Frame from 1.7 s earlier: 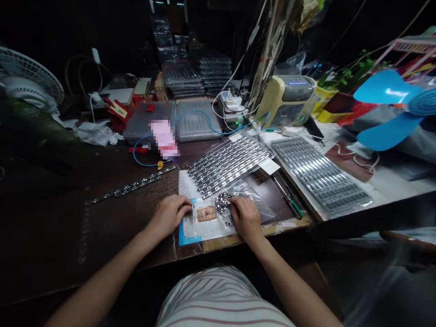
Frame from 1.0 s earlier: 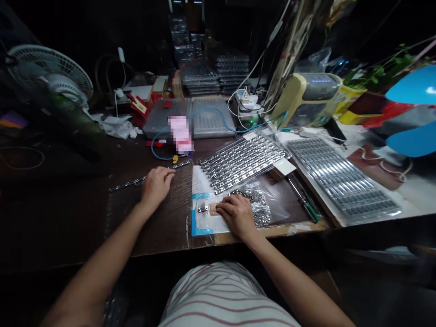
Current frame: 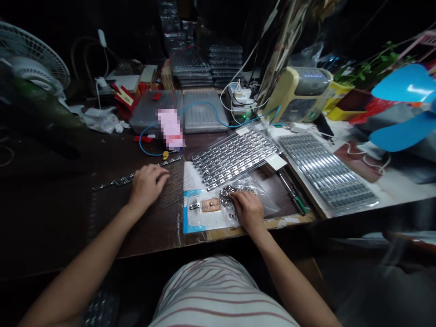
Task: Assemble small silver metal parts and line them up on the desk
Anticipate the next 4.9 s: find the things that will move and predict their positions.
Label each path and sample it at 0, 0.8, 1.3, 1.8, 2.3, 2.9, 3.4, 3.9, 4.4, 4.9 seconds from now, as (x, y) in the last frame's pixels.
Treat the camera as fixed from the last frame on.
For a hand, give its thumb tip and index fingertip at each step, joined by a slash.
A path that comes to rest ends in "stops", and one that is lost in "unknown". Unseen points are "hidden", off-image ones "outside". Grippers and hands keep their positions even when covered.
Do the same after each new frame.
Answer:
small silver metal clasp: (195, 206) (211, 204) (212, 203) (205, 197) (212, 196) (218, 204) (218, 206) hidden hidden hidden
left hand: (169, 176)/(169, 174) (210, 204)/(212, 202) (212, 204)/(213, 204) (205, 197)/(208, 196) (213, 196)/(215, 195) (219, 205)/(220, 203) (220, 206)/(220, 205) (170, 160)/(169, 161) (175, 159)/(176, 160) (159, 167)/(158, 168)
right hand: (233, 196)/(230, 194) (233, 197)/(230, 197) (232, 197)/(230, 196) (210, 204)/(209, 200) (231, 197)/(229, 196) (235, 195)/(232, 195) (236, 195)/(231, 192) (217, 205)/(218, 205) (210, 204)/(209, 203) (224, 199)/(223, 194)

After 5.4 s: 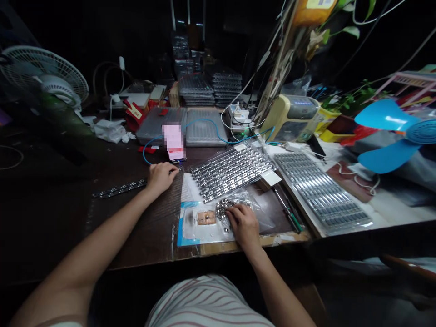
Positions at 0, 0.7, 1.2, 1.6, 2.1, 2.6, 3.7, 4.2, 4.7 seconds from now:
small silver metal clasp: hidden (195, 217) (207, 215) (207, 216) (200, 208) (207, 208) hidden hidden hidden
left hand: (177, 171)/(177, 172) (192, 217)/(197, 216) (204, 214)/(207, 213) (206, 217)/(208, 215) (200, 208)/(203, 206) (208, 210)/(212, 208) (181, 177)/(182, 177) (174, 171)/(174, 171) (191, 167)/(191, 167)
right hand: (229, 211)/(226, 209) (230, 211)/(226, 209) (228, 211)/(225, 209) (230, 211)/(224, 205) (204, 216)/(204, 215) (222, 209)/(221, 208) (216, 213)/(214, 211) (205, 216)/(205, 216) (215, 213)/(212, 205)

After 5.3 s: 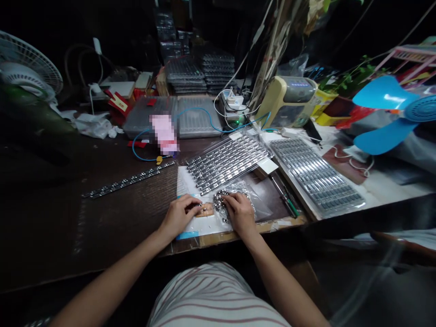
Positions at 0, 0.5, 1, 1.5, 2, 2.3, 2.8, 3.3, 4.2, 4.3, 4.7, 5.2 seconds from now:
small silver metal clasp: (201, 206) (205, 209) (200, 201) (201, 199) (211, 207) (211, 207) (211, 208) hidden hidden hidden hidden hidden
small silver metal clasp: hidden hidden hidden hidden hidden hidden hidden hidden (179, 172) (180, 182) (201, 206) (205, 209)
left hand: (200, 206)/(201, 204) (204, 209)/(206, 207) (199, 203)/(202, 202) (203, 200)/(204, 199) (213, 209)/(214, 208) (212, 209)/(213, 208) (212, 211)/(214, 210) (164, 168)/(165, 168) (179, 169)/(183, 165) (182, 182)/(185, 178) (202, 206)/(204, 204) (204, 209)/(206, 208)
right hand: (225, 200)/(221, 197) (226, 200)/(223, 200) (203, 208)/(204, 207) (219, 202)/(217, 198) (228, 201)/(225, 200) (228, 201)/(225, 201) (227, 200)/(222, 198) (212, 205)/(209, 205) (223, 206)/(221, 196) (224, 207)/(223, 200) (224, 200)/(220, 197) (226, 199)/(221, 198)

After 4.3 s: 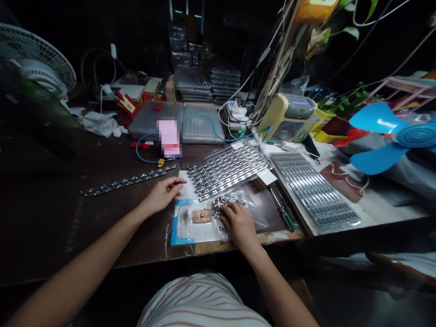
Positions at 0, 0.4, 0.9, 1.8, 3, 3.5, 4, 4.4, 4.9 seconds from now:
small silver metal clasp: (181, 186) (200, 211) (203, 215) (198, 208) (209, 214) hidden hidden hidden hidden
left hand: (183, 186)/(186, 182) (200, 211)/(202, 210) (202, 215)/(204, 214) (198, 208)/(200, 207) (209, 213)/(212, 213) (168, 170)/(170, 170) (194, 165)/(193, 166) (191, 165)/(191, 165) (192, 161)/(191, 161)
right hand: (222, 215)/(221, 208) (223, 207)/(219, 204) (225, 207)/(220, 205) (218, 214)/(215, 207) (223, 208)/(218, 205) (202, 214)/(202, 215) (201, 216)/(200, 215) (212, 211)/(210, 203) (222, 208)/(220, 208)

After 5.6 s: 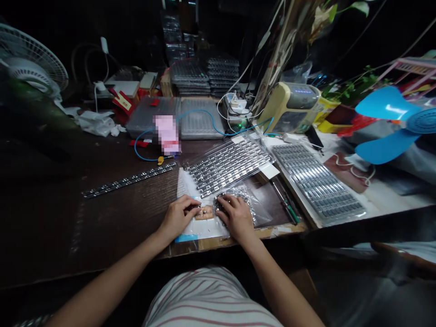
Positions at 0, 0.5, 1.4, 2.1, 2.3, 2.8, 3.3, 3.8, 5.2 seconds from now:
small silver metal clasp: (199, 205) (204, 211) (200, 205) (211, 210) (212, 211) (210, 207) hidden hidden hidden
left hand: (199, 208)/(202, 206) (204, 212)/(207, 210) (198, 206)/(201, 204) (211, 212)/(213, 209) (212, 213)/(214, 211) (207, 205)/(211, 203) (174, 166)/(175, 165) (189, 168)/(187, 166) (196, 210)/(200, 209)
right hand: (217, 210)/(218, 198) (225, 203)/(221, 201) (219, 208)/(217, 196) (227, 202)/(225, 203) (228, 202)/(226, 202) (230, 202)/(225, 199) (210, 209)/(211, 210) (204, 212)/(203, 211) (227, 202)/(223, 200)

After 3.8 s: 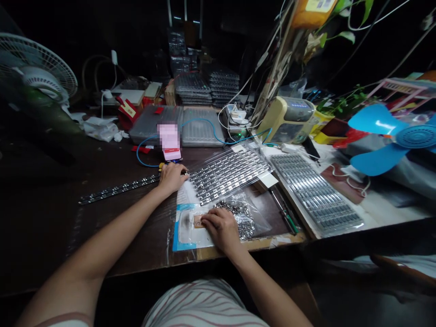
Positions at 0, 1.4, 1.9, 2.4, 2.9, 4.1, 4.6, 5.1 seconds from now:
small silver metal clasp: hidden (199, 218) (203, 218) (197, 209) (205, 209) hidden hidden hidden
left hand: (190, 174)/(188, 172) (196, 217)/(200, 217) (201, 219)/(205, 218) (195, 210)/(200, 208) (205, 212)/(208, 209) (177, 186)/(179, 185) (183, 175)/(184, 176) (187, 188)/(193, 184)
right hand: (203, 219)/(202, 219) (227, 210)/(223, 208) (225, 211)/(221, 208) (200, 219)/(201, 218) (220, 212)/(218, 212) (212, 219)/(213, 219) (201, 219)/(201, 219) (220, 214)/(218, 209)

